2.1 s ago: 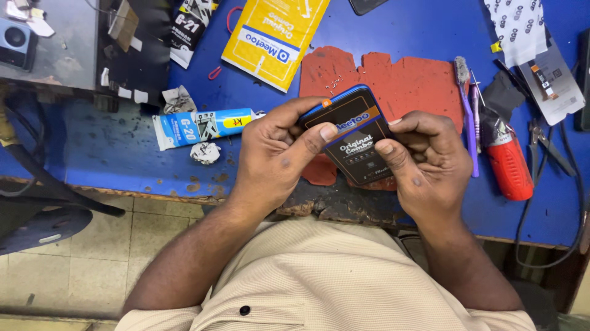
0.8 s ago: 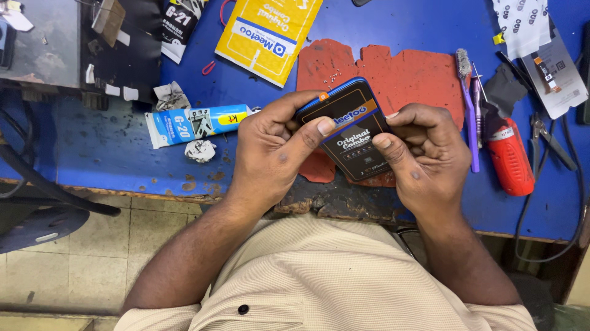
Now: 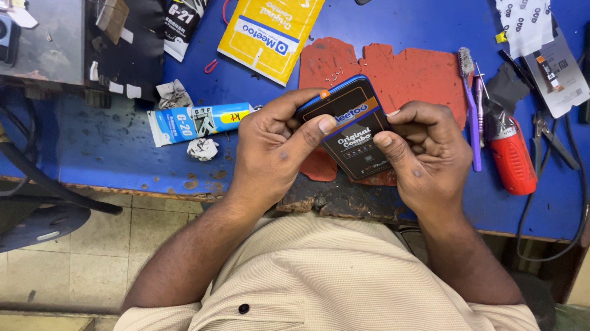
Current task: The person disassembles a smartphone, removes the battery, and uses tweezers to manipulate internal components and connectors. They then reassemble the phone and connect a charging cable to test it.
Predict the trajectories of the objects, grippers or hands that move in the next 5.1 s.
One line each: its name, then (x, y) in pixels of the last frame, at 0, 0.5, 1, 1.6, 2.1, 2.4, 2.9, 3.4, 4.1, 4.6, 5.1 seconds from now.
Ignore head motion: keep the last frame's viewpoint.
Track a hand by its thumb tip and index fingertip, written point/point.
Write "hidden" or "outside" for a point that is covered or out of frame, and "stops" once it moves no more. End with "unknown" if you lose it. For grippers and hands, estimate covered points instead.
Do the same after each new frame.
blue smartphone with printed screen film: (352, 130) (351, 130) (351, 130) (338, 110) (346, 118) (354, 134) (380, 157) (386, 149) (372, 152) (349, 152) (321, 153)
left hand: (329, 121)/(331, 97) (328, 122)/(330, 98) (328, 122)/(329, 98) (306, 103)/(306, 75) (300, 112)/(296, 90) (320, 140)/(334, 99) (347, 154)/(372, 137) (362, 157)/(385, 135) (374, 158)/(376, 147) (361, 162)/(358, 146) (329, 157)/(319, 143)
right hand: (381, 136)/(399, 118) (380, 136)/(398, 116) (379, 136)/(398, 118) (384, 142)/(393, 114) (403, 143)/(415, 119) (399, 149)/(413, 131) (390, 162)/(410, 149) (407, 160)/(435, 137) (396, 160)/(420, 147) (373, 157)/(391, 153) (362, 146)/(371, 145)

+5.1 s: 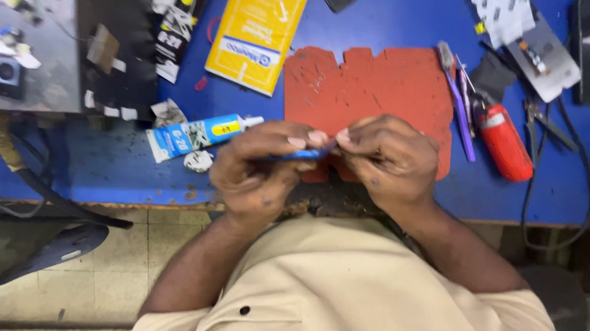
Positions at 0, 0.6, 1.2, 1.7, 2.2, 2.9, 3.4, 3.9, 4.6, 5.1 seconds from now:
blue smartphone with printed screen film: (300, 154) (295, 151) (362, 138) (336, 127) (326, 142) (386, 126) (389, 135) (396, 119) (379, 110) (343, 119)
white charging cable: hidden hidden hidden hidden hidden outside outside (99, 235) (135, 221) (122, 218)
left hand: (304, 155)/(290, 142) (287, 158)/(270, 142) (330, 165)/(332, 144) (319, 142)/(311, 120) (316, 206)/(278, 89) (216, 228)/(172, 197) (110, 202)/(109, 192) (211, 226)/(216, 225) (287, 179)/(281, 169) (295, 175)/(287, 179)
right hand: (341, 145)/(347, 143) (341, 149)/(342, 130) (368, 117)/(377, 87) (349, 149)/(355, 134) (341, 158)/(335, 157) (370, 140)/(376, 121) (378, 153)/(383, 131) (399, 148)/(398, 115) (372, 138)/(365, 120) (345, 140)/(334, 138)

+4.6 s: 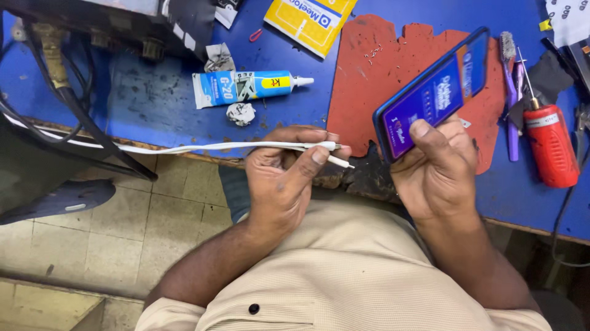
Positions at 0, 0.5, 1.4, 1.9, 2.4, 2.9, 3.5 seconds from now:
blue smartphone with printed screen film: (431, 97) (391, 100) (411, 108) (418, 102) (407, 104) (405, 106) (396, 104)
white charging cable: (203, 147) (172, 149) (193, 153) (208, 156) (251, 161) (202, 160) (194, 162)
left hand: (323, 153)/(318, 141) (330, 150)/(321, 152) (327, 144)/(313, 150) (310, 180)/(322, 186) (260, 191)/(250, 175) (325, 155)/(314, 154) (325, 157)/(316, 147)
right hand: (419, 124)/(412, 106) (388, 123)/(375, 120) (378, 131)/(374, 121) (384, 129)/(390, 111) (374, 135)/(378, 120) (367, 138)/(377, 112) (363, 138)/(373, 114)

